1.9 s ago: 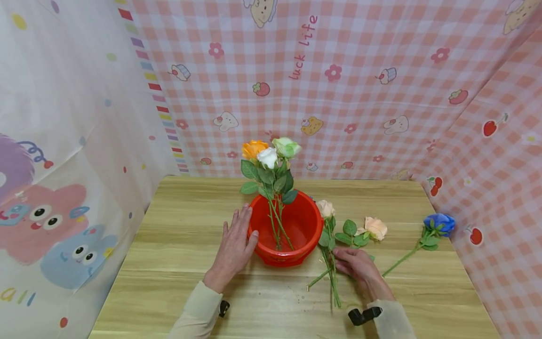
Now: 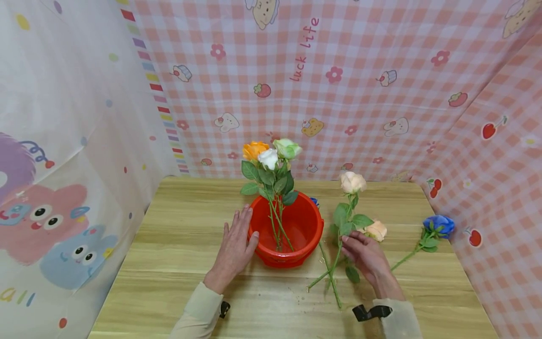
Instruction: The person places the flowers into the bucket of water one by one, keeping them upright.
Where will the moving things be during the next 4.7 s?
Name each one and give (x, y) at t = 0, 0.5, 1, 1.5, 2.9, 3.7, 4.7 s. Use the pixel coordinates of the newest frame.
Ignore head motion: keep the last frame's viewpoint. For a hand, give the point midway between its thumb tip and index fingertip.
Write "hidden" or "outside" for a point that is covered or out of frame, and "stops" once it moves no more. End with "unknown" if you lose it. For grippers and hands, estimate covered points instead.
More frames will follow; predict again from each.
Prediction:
pale peach rose: (347, 218) (352, 208) (358, 195) (361, 180) (332, 167) (311, 176) (296, 183)
right hand: (339, 234) (342, 225) (347, 212) (348, 200) (320, 187) (303, 194) (293, 198)

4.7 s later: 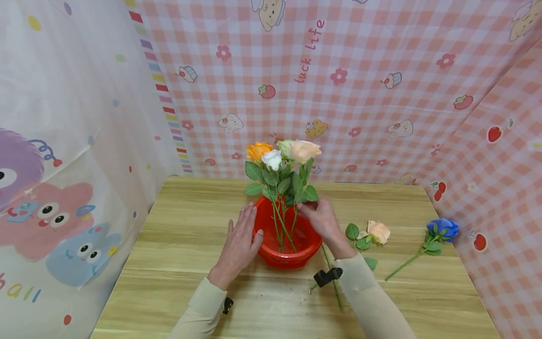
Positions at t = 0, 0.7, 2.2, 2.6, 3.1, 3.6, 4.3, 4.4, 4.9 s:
right hand: (297, 199) (292, 200) (291, 201) (297, 198) (309, 197) (324, 201) (340, 215) (341, 218) (346, 228)

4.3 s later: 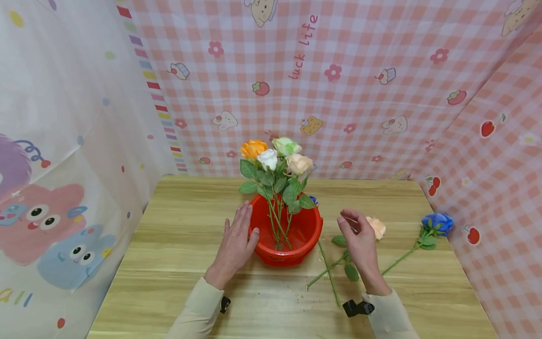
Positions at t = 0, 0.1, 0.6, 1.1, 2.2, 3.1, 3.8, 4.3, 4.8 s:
right hand: (336, 213) (337, 215) (341, 225) (365, 227) (414, 236) (409, 245) (403, 245) stops

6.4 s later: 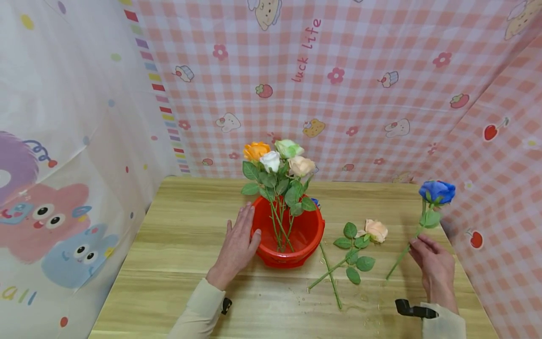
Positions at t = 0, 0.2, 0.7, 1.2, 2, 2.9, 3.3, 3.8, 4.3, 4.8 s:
blue rose: (423, 221) (422, 218) (420, 211) (417, 205) (404, 198) (382, 189) (372, 185) (362, 180) (349, 177) (332, 176)
right hand: (405, 233) (404, 231) (400, 226) (397, 221) (385, 217) (365, 208) (355, 205) (345, 201) (334, 197) (320, 195)

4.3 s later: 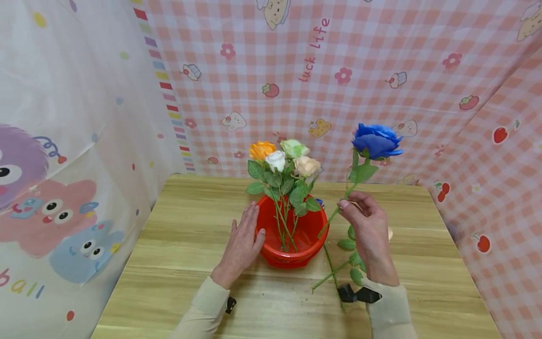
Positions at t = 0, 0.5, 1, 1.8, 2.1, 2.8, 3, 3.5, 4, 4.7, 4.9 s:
blue rose: (356, 178) (338, 177) (324, 178) (309, 183) (302, 186) (294, 192) (293, 194) (291, 197) stops
right hand: (340, 198) (326, 196) (315, 195) (301, 195) (299, 197) (293, 206) (293, 207) (291, 210) (292, 208) (308, 205) (315, 206)

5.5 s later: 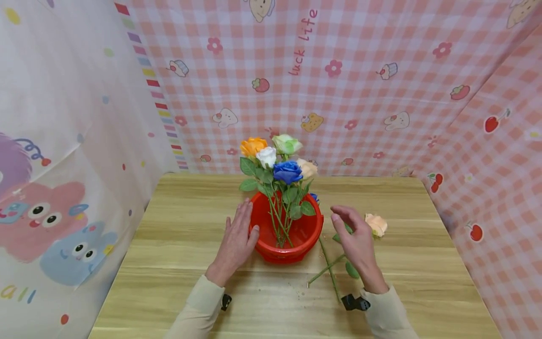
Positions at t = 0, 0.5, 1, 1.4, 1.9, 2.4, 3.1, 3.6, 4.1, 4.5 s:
peach rose: (345, 253) (345, 253) (345, 253) (351, 245) (349, 241) (345, 233) (345, 232) (346, 232) (355, 225) (355, 226)
right hand: (328, 210) (343, 218) (352, 224) (351, 231) (347, 227) (346, 215) (344, 232) (341, 231) (354, 225) (349, 235)

